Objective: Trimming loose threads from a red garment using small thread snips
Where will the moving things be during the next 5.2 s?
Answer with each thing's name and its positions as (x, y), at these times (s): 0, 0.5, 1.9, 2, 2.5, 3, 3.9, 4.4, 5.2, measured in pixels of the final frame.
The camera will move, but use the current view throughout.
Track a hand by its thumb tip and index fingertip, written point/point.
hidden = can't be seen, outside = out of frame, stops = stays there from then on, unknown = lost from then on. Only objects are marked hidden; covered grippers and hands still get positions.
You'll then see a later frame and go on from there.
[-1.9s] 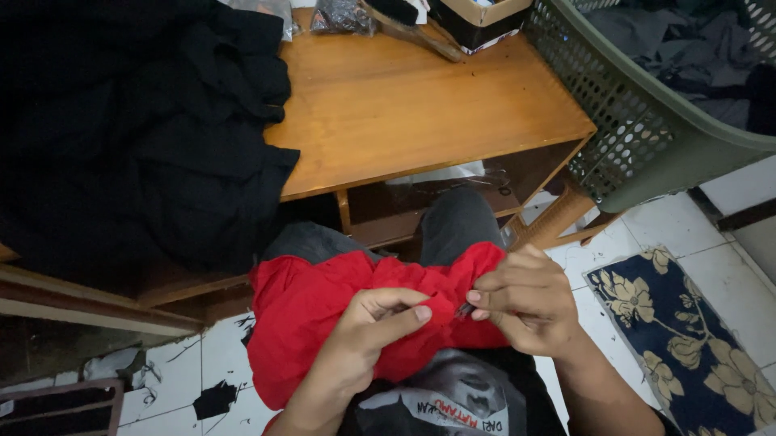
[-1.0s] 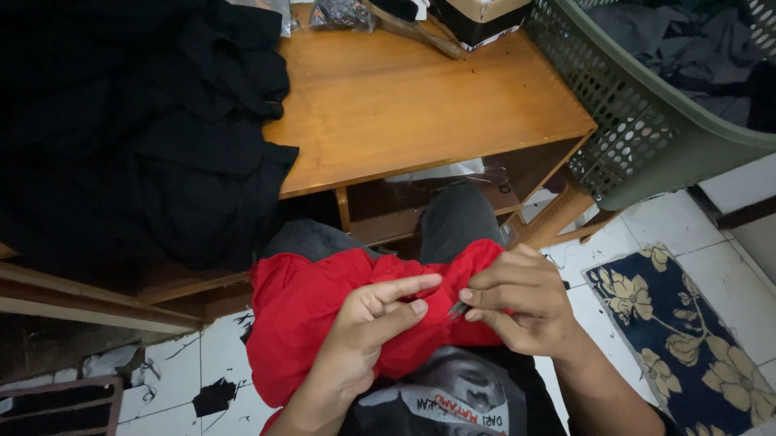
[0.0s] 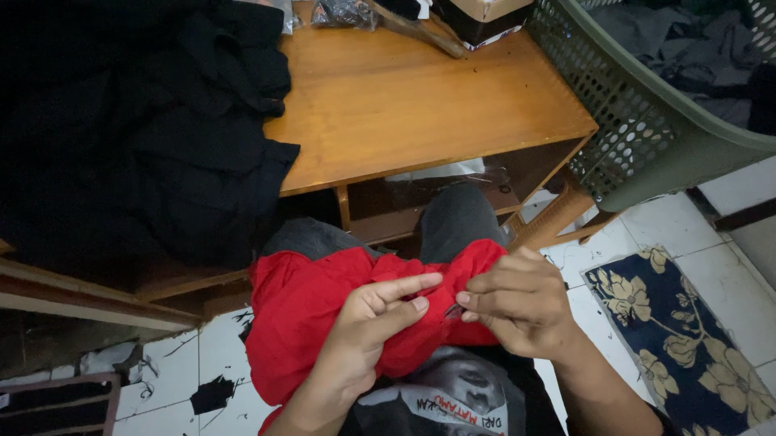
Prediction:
left hand: (427, 306)/(440, 276) (428, 305)/(439, 275) (438, 314)/(449, 310) stops

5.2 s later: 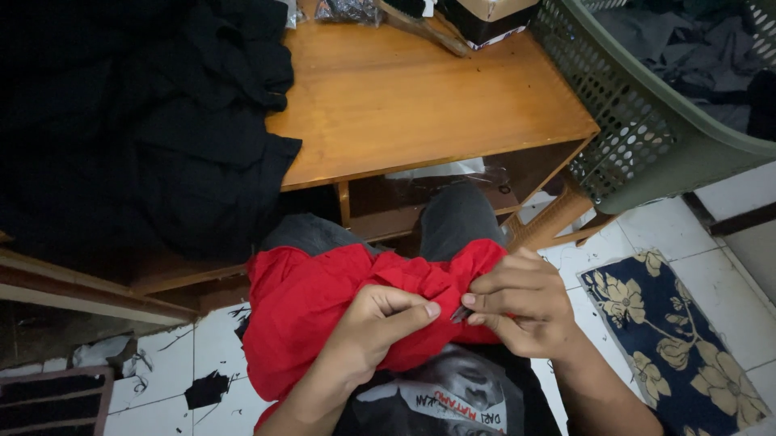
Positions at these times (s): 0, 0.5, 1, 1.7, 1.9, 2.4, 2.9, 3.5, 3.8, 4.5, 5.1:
small dark thread snips: (462, 314) (460, 313) (458, 317) (460, 317) (458, 316) (460, 312) (456, 314) (459, 323) (455, 323) (455, 325) (448, 323)

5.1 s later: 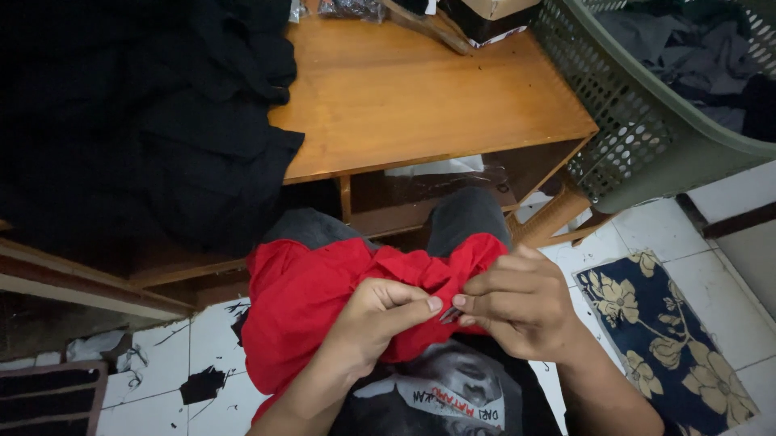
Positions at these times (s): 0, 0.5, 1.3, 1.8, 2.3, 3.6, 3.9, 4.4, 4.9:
red garment: (346, 283) (342, 286) (342, 286) (343, 287) (344, 286) (366, 271) (357, 268) (404, 274) (416, 284)
small dark thread snips: (451, 314) (460, 311) (455, 315) (449, 319) (448, 320) (605, 268) (525, 273) (600, 237) (485, 308)
left hand: (441, 306)/(451, 306) (443, 314)/(417, 331) (442, 310)/(426, 335) (443, 312)/(437, 332) (445, 311)/(440, 331) (431, 287)/(445, 275) (434, 281)/(426, 301) (393, 303)/(393, 304) (410, 288)/(424, 251)
right hand: (457, 314)/(459, 310) (464, 310)/(467, 315) (455, 315)/(461, 313) (453, 316)/(456, 315) (451, 319)/(456, 317) (586, 248)/(613, 214) (484, 263)/(495, 231) (565, 226)/(570, 206) (436, 321)/(453, 278)

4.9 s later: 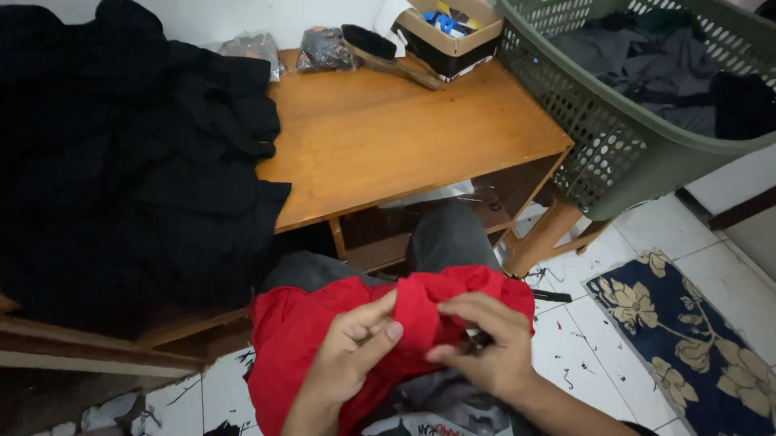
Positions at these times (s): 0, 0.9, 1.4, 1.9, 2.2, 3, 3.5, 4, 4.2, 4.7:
red garment: (406, 321) (407, 329) (410, 322) (407, 327) (406, 327) (413, 338) (385, 245) (355, 266) (361, 262) (432, 326)
small dark thread snips: (475, 339) (540, 291) (585, 277) (576, 267) (575, 267) (612, 281) (562, 53) (459, 293) (472, 295) (506, 262)
left hand: (400, 326)/(412, 287) (402, 318)/(383, 349) (413, 344)/(402, 355) (394, 315)/(405, 323) (396, 317)/(406, 312) (337, 381)/(324, 389) (244, 273)/(216, 255) (411, 302)/(410, 302) (410, 287)/(415, 273) (383, 275)/(369, 279)
right hand: (428, 358)/(440, 311) (508, 286)/(506, 282) (557, 263)/(552, 263) (545, 259)/(543, 257) (545, 257)/(543, 256) (593, 262)/(596, 270) (540, 29)/(538, 28) (437, 303)/(443, 278) (455, 293)/(455, 285) (661, 317)/(645, 305)

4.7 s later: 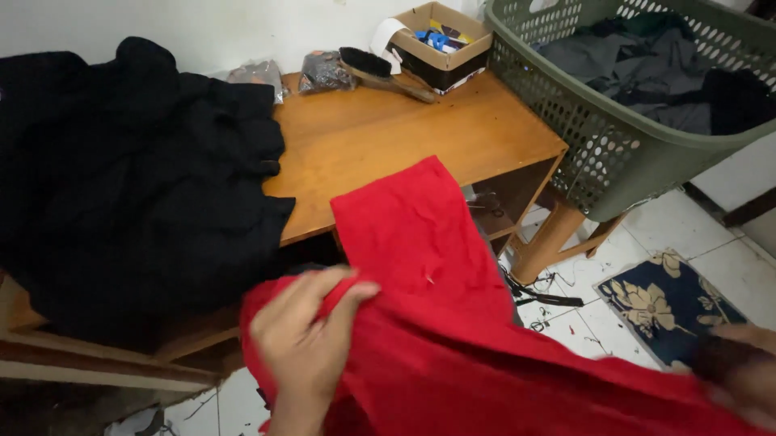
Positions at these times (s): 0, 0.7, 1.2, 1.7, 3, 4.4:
red garment: (424, 327) (420, 308) (389, 309) (371, 283) (365, 316) (376, 316)
small dark thread snips: (502, 265) (548, 216) (448, 347) (502, 283) (485, 250) (527, 319)
left hand: (372, 279)/(359, 283) (410, 320)/(397, 308) (374, 285)/(381, 282) (296, 254)/(305, 249) (421, 297)/(414, 270) (439, 342)/(428, 328)
right hand: (649, 311)/(634, 300) (533, 212)/(531, 198) (453, 349)/(439, 342) (484, 263)/(477, 268) (459, 254)/(454, 241) (495, 309)/(485, 304)

